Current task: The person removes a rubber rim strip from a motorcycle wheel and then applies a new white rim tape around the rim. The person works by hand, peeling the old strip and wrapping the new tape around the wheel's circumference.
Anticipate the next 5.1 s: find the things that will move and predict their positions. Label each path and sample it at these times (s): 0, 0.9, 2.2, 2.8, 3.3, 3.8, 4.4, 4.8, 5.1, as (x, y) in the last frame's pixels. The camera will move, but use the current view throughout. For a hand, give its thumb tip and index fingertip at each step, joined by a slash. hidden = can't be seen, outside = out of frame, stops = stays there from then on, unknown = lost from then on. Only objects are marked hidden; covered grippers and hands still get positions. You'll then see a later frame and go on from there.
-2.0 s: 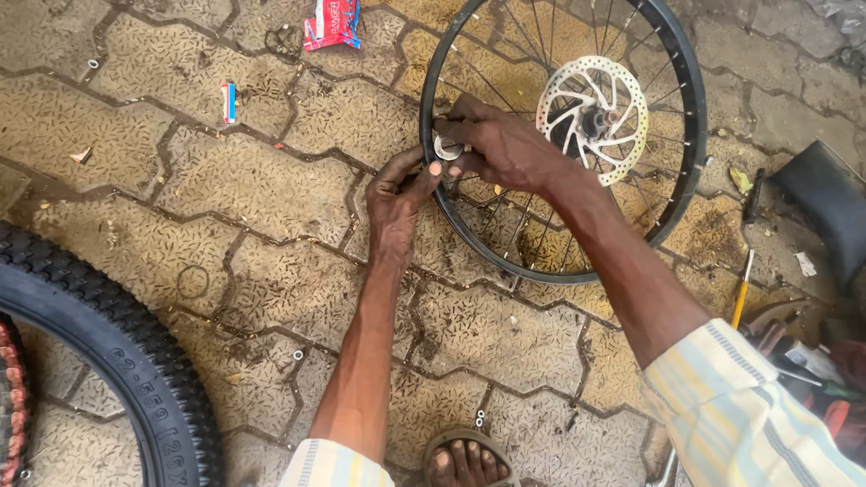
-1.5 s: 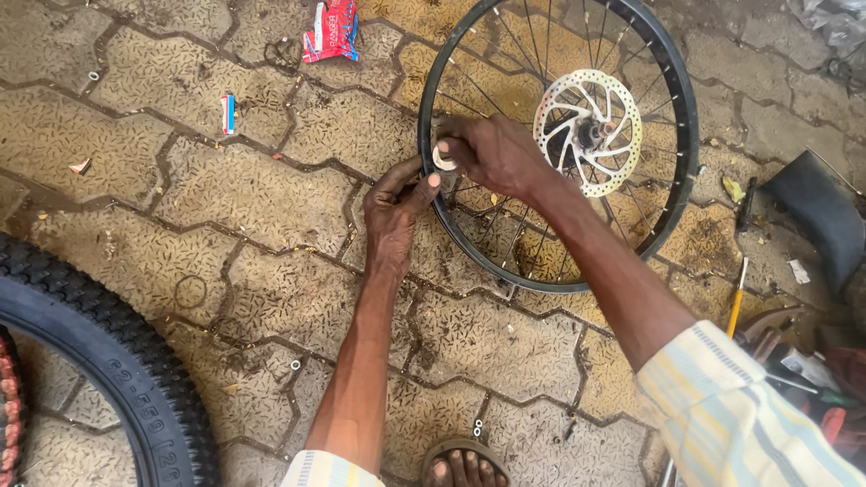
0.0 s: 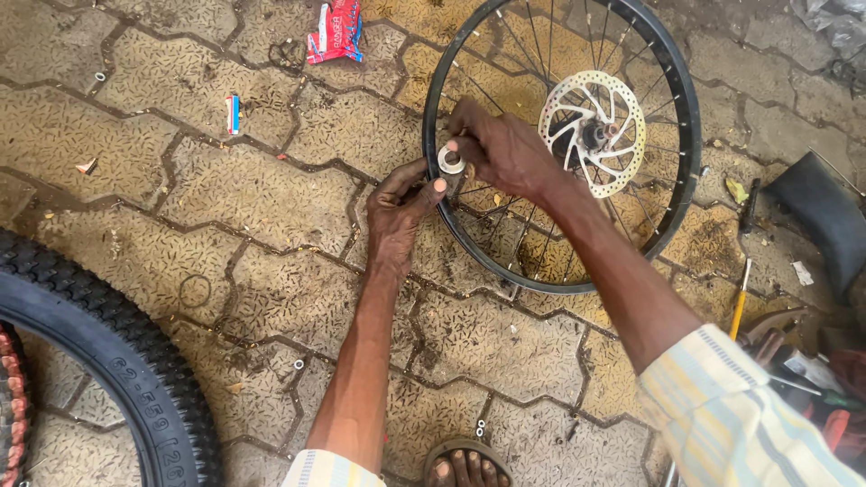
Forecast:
small round metal spoke wrench: (451, 160) (455, 167) hidden (455, 118) (451, 121) (467, 115) stops
left hand: (445, 191)/(430, 164) (441, 186)/(430, 168) (436, 190)/(434, 182) (438, 193)/(436, 185) (434, 196)/(436, 189) (451, 192)/(450, 183) (467, 191)/(464, 185) (446, 188)/(451, 177) (453, 192)/(456, 183)
right hand: (459, 146)/(461, 142) (450, 156)/(452, 156) (467, 122)/(462, 109) (462, 103)/(461, 107) (473, 105)/(469, 105) (473, 117)/(475, 93) (467, 111)/(464, 100) (472, 119)/(473, 101) (479, 102)/(479, 102)

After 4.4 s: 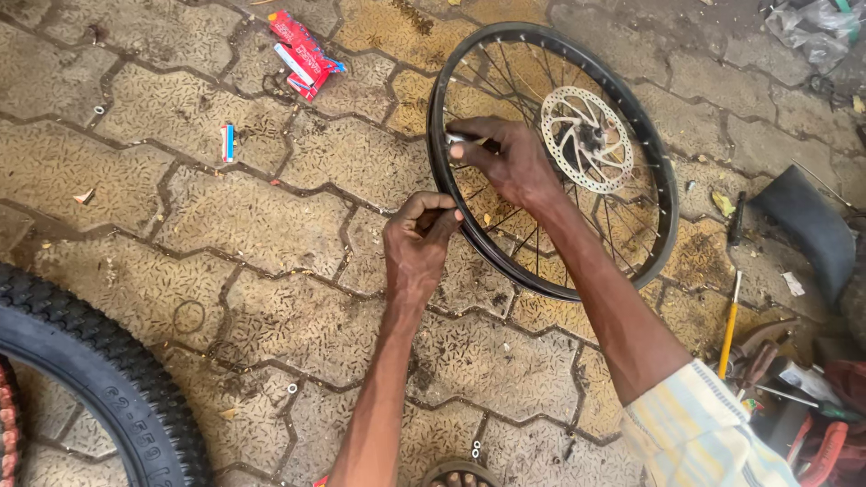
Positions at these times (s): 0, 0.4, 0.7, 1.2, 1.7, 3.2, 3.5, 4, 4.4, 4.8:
left hand: (456, 214)/(453, 208) (436, 211)/(441, 200) (443, 215)/(445, 206) (439, 207)/(441, 201) (441, 208)/(446, 200) (422, 204)/(429, 199) (428, 209)/(433, 202) stops
right hand: (453, 138)/(450, 127) (459, 144)/(460, 127) (465, 128)/(465, 128) (460, 137)/(463, 127) (452, 141)/(452, 123) (452, 136)/(454, 128) (466, 124)/(462, 125) (466, 125)/(468, 123) (469, 119)/(470, 124) (464, 125)/(472, 119)

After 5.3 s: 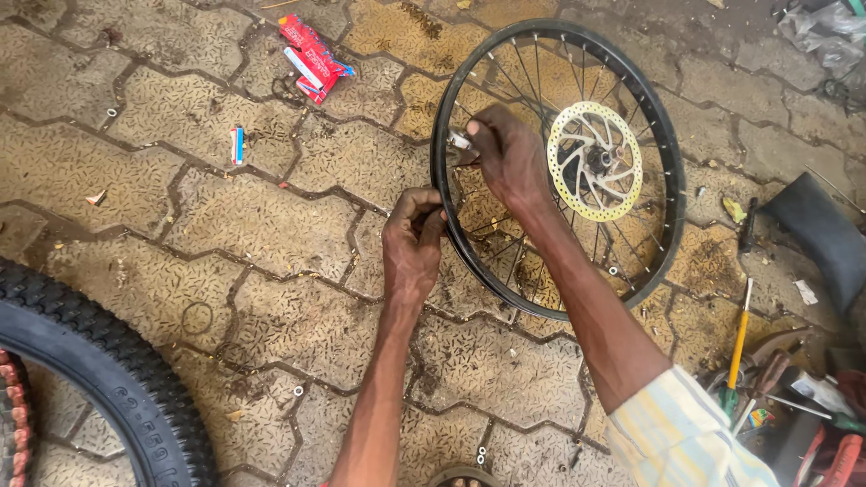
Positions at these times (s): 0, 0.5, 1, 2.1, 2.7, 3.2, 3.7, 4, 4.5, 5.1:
small round metal spoke wrench: (460, 141) (461, 140) (462, 159) (452, 168) (455, 171) (448, 173) (516, 158) hidden hidden hidden
left hand: (437, 212)/(441, 204) (442, 211)/(444, 205) (431, 202)/(438, 194) (420, 187)/(429, 172) (429, 168)/(436, 155) (425, 181)/(439, 181) (425, 189)/(434, 185) (426, 182)/(431, 171) (436, 179)/(442, 169) (428, 180)/(435, 166)
right hand: (476, 129)/(476, 128) (471, 128)/(471, 142) (460, 174)/(464, 142) (459, 171)/(462, 165) (463, 178)/(454, 160) (460, 182)/(453, 161) (508, 157)/(517, 136) (451, 173)/(446, 167) (459, 170)/(455, 158) (459, 161)/(448, 160)

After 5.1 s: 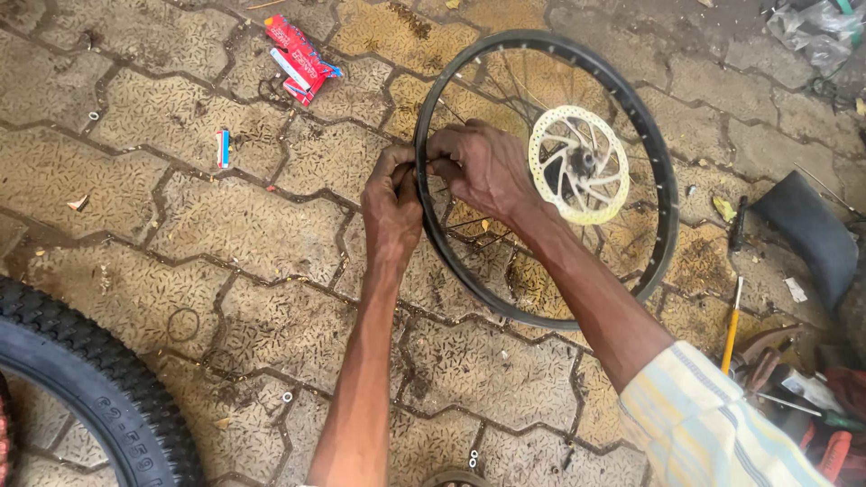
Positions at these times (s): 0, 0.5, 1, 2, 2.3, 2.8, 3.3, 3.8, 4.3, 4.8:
black spoked wheel with brake disc: (547, 179) (544, 177) (539, 173) (541, 187) (547, 191) (548, 199) stops
right hand: (447, 160)/(436, 159) (433, 163)/(431, 157) (444, 158)/(433, 156) (440, 168)/(431, 161) (443, 168)/(431, 161) (438, 173)/(430, 172) (435, 180)/(428, 178) (445, 178)/(433, 176) (439, 183)/(428, 183) (456, 190)/(445, 183)

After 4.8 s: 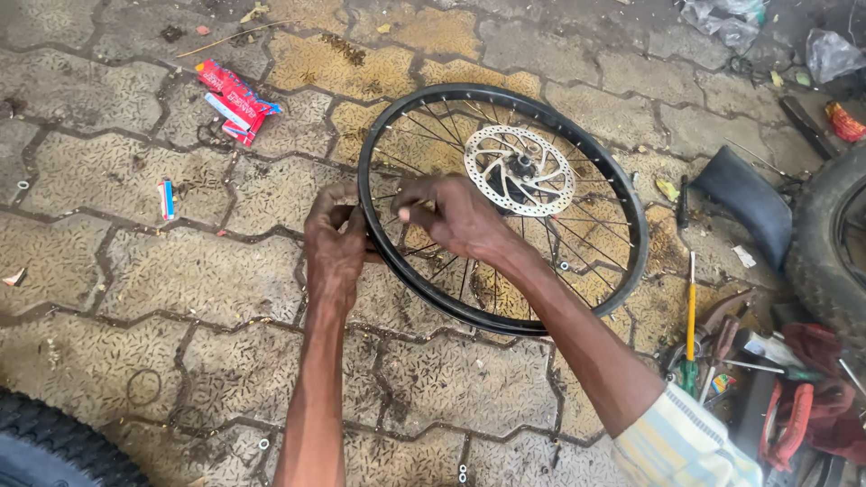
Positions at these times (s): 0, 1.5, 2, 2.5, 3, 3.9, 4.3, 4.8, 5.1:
left hand: (363, 202)/(361, 187) (359, 211)/(363, 209) (363, 217)/(369, 208) (362, 220)/(363, 212) (363, 218)/(368, 214) (368, 218)/(367, 213) (366, 217)/(366, 216) (366, 217)/(365, 211) (367, 215)/(366, 209)
right hand: (406, 215)/(395, 210) (396, 201)/(389, 197) (398, 181)/(391, 179) (436, 233)/(428, 230) (417, 314)/(427, 282) (426, 310)/(427, 279) stops

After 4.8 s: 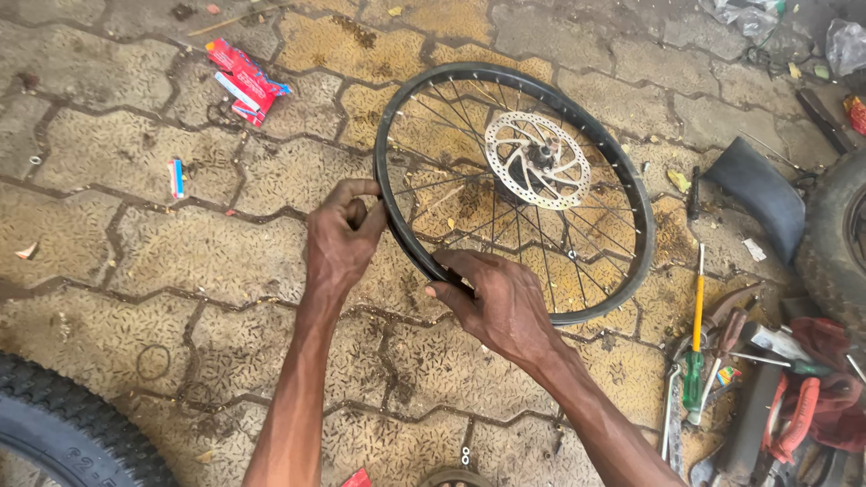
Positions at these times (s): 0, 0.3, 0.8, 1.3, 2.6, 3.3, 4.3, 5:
left hand: (377, 200)/(376, 194) (378, 198)/(377, 192) (374, 199)/(378, 193) (381, 197)/(377, 192) (374, 193)/(375, 188) (374, 192)/(374, 193) (372, 189)/(375, 194) (392, 228)/(393, 218)

